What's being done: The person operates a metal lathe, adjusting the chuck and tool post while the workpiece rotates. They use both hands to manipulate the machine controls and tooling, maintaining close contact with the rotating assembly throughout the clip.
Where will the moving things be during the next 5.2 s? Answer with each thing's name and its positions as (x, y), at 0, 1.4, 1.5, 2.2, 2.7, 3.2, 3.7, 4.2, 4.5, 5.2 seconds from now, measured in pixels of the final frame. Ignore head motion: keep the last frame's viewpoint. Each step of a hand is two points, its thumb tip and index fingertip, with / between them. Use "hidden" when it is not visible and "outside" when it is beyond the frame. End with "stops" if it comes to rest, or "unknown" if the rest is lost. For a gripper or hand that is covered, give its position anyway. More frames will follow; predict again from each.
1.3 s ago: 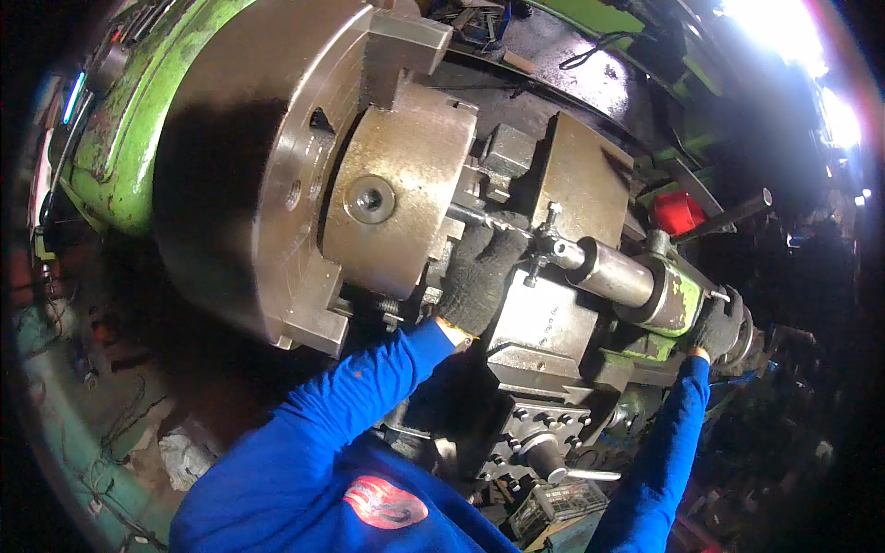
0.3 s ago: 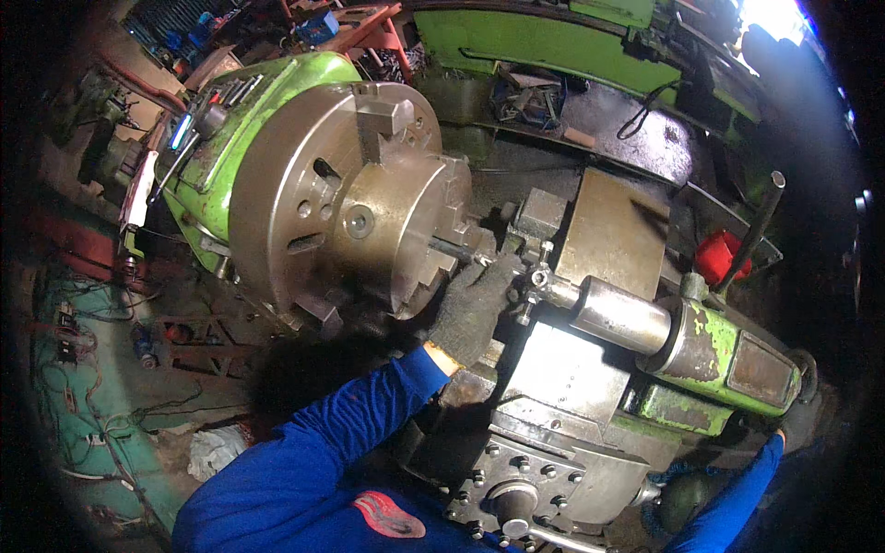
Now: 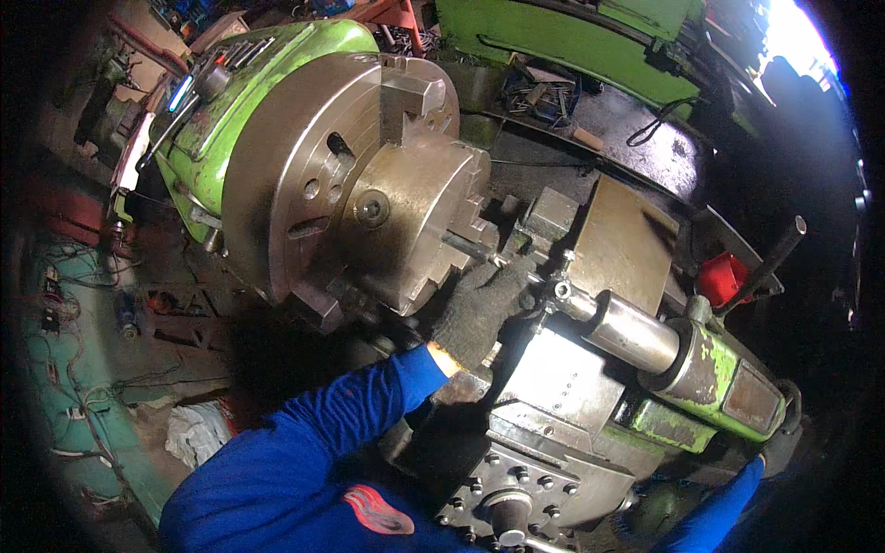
left hand: (524, 282)/(533, 272) (537, 286)/(539, 275) (537, 286)/(539, 273) (526, 273)/(531, 269) (533, 269)/(531, 246) (527, 268)/(530, 272) (525, 269)/(531, 272) (527, 273)/(535, 268) (518, 268)/(522, 270) (514, 266)/(527, 263)
right hand: (785, 406)/(794, 391) (793, 412)/(803, 414) (797, 413)/(812, 411) (794, 400)/(790, 389) (794, 414)/(792, 410) (796, 408)/(794, 401) (796, 403)/(796, 395) (800, 409)/(799, 404) (794, 396)/(790, 394) (798, 404)/(800, 396)

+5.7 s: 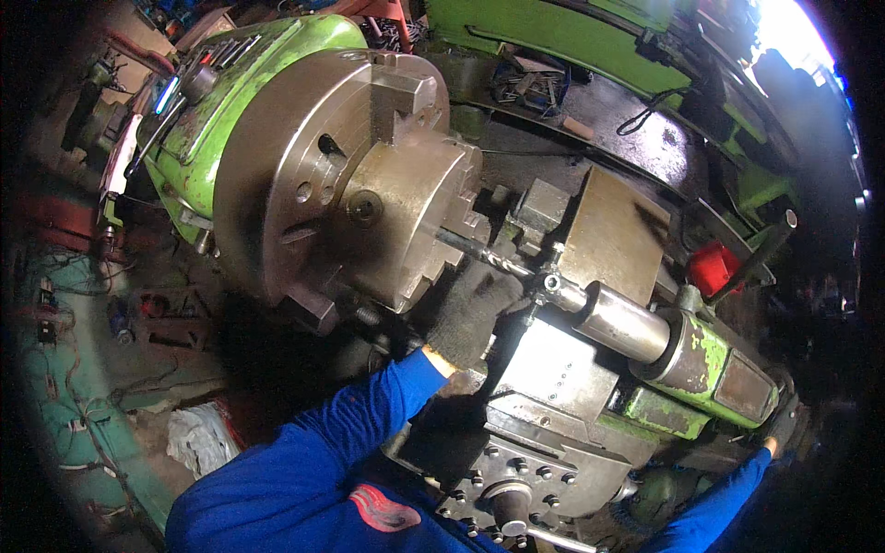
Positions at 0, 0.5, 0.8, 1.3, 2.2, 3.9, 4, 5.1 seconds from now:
tailstock handwheel: (781, 398) (794, 416) hidden (799, 418) (795, 411) stops
twist drill bit: (503, 263) (514, 259) (524, 264) (520, 267) (514, 264) (519, 267) (517, 266) (507, 258)
left hand: (512, 279)/(518, 281) (539, 283)/(546, 264) (536, 272)/(552, 260) (536, 280)/(546, 274) (531, 276)/(539, 268) (530, 277)/(543, 260) (530, 275)/(544, 260) (526, 262)/(539, 258)
right hand: (793, 393)/(789, 385) (806, 410)/(797, 413) unknown

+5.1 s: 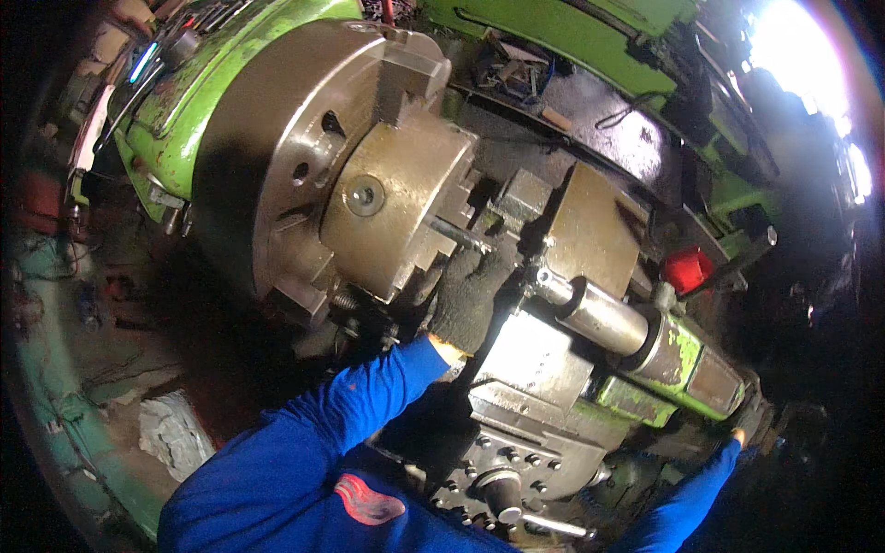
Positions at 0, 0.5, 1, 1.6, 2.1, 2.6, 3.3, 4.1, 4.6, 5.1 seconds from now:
right hand: (753, 392)/(755, 379) (758, 395)/(763, 392) (751, 403)/(761, 390) (749, 399)/(760, 385) (758, 396)/(766, 394) (756, 395)/(763, 396) (761, 395)/(766, 397) (761, 395)/(763, 395) (765, 407)/(763, 404) (764, 407)/(757, 399)

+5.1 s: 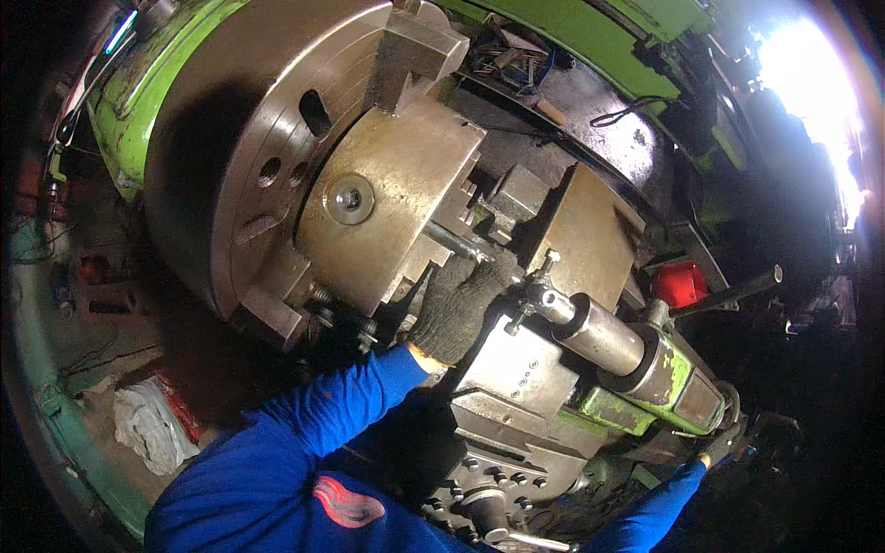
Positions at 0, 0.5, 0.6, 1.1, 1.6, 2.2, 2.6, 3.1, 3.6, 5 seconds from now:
metal hex key: hidden hidden hidden hidden hidden hidden outside hidden hidden (228, 22)
tailstock handwheel: (726, 408) (726, 411) (725, 411) (727, 414) (725, 413) (718, 436) stops
twist drill bit: (485, 257) (486, 258) (488, 257) (494, 258) (499, 268) (505, 284) stops
left hand: (507, 267)/(514, 271) (510, 270)/(517, 267) (510, 272)/(517, 266) (511, 270)/(517, 268) (509, 288)/(510, 263) (471, 290)/(473, 272) (505, 261)/(508, 263) (510, 235)/(527, 243) (372, 428)/(401, 412) (207, 50)/(202, 45)
right hand: (741, 420)/(734, 411) (744, 425)/(737, 417) (743, 424)/(736, 417) (740, 422)/(738, 417) (740, 427)/(731, 416) (657, 488)/(667, 485) (488, 533)/(492, 532) (410, 541)/(412, 541) (381, 525)/(401, 504) (509, 258)/(504, 250)

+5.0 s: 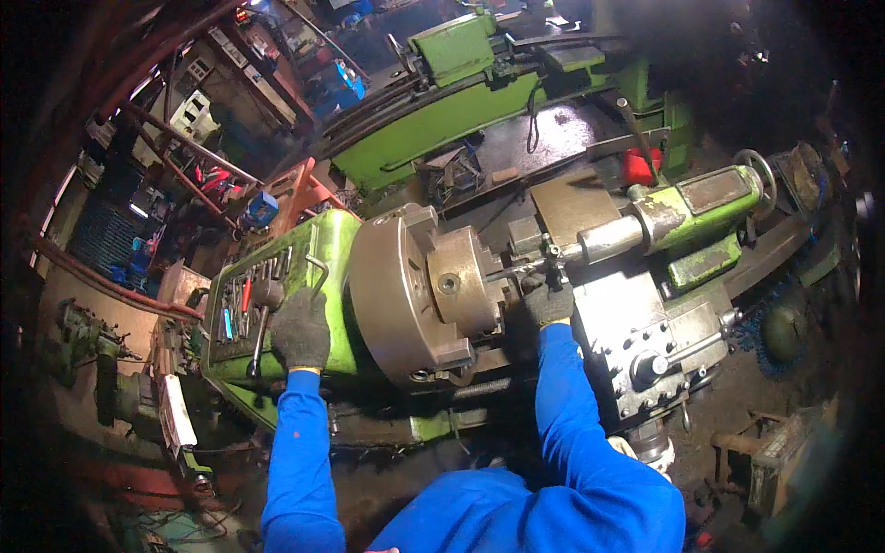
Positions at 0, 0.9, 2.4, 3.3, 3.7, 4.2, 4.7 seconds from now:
metal hex key: (319, 278) (320, 276) (346, 259) (342, 261) stops
left hand: (322, 295)/(313, 297) (320, 296)/(312, 296) (342, 281)/(333, 284) (339, 281)/(333, 285) (337, 281)/(331, 286) stops
right hand: (547, 268)/(541, 267) (561, 268)/(550, 263) (568, 245)/(585, 236) (571, 252)/(579, 234) (576, 248)/(589, 236) (563, 250)/(583, 240) (566, 218)/(561, 215)

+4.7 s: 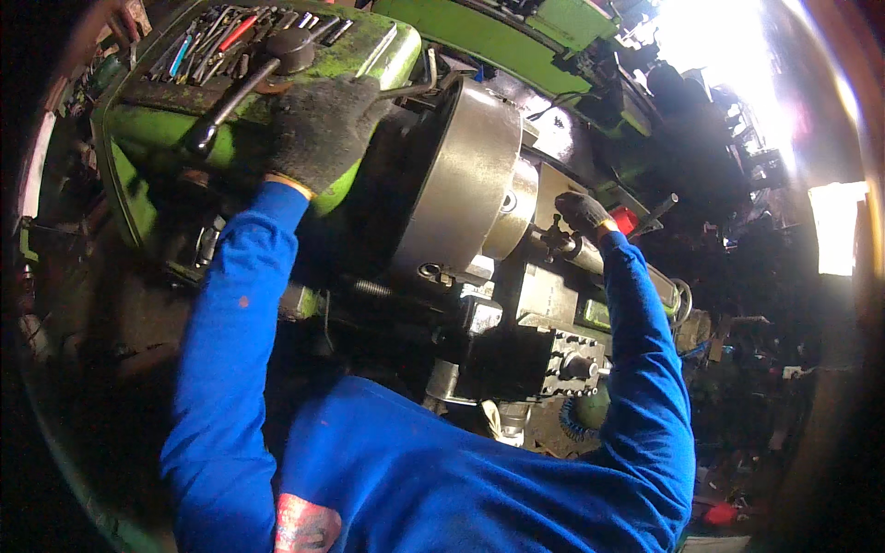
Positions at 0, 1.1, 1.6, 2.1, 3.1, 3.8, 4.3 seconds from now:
metal hex key: (412, 90) (381, 79) (405, 86) (558, 42) (552, 220) stops
left hand: (385, 104)/(365, 99) (357, 102)/(343, 81) (379, 103)/(359, 98) (543, 151)/(546, 102) (333, 113)/(329, 92) (324, 110)/(322, 95) (326, 113)/(321, 98)
right hand: (559, 209)/(554, 202) (545, 217)/(556, 224) (574, 170)/(574, 165) (561, 66)/(536, 43) (557, 211)/(543, 208) (547, 212)/(541, 213) (547, 207)/(546, 209)

